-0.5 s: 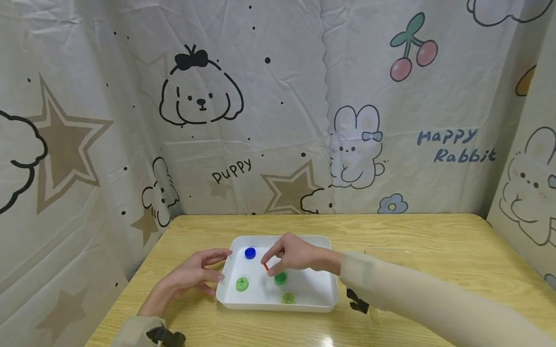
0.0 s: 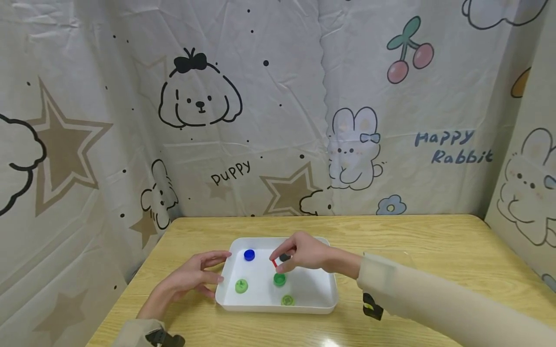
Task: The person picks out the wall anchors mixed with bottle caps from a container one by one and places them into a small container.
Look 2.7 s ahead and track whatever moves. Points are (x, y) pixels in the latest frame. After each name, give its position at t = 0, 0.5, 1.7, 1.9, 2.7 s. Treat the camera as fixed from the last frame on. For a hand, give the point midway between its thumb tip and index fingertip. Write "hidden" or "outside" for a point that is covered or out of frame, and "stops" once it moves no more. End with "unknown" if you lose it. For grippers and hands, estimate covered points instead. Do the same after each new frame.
small red wall anchor: (275, 263) (296, 260) (354, 255) (366, 259) (396, 273)
right hand: (273, 263) (295, 259) (350, 255) (361, 258) (382, 271)

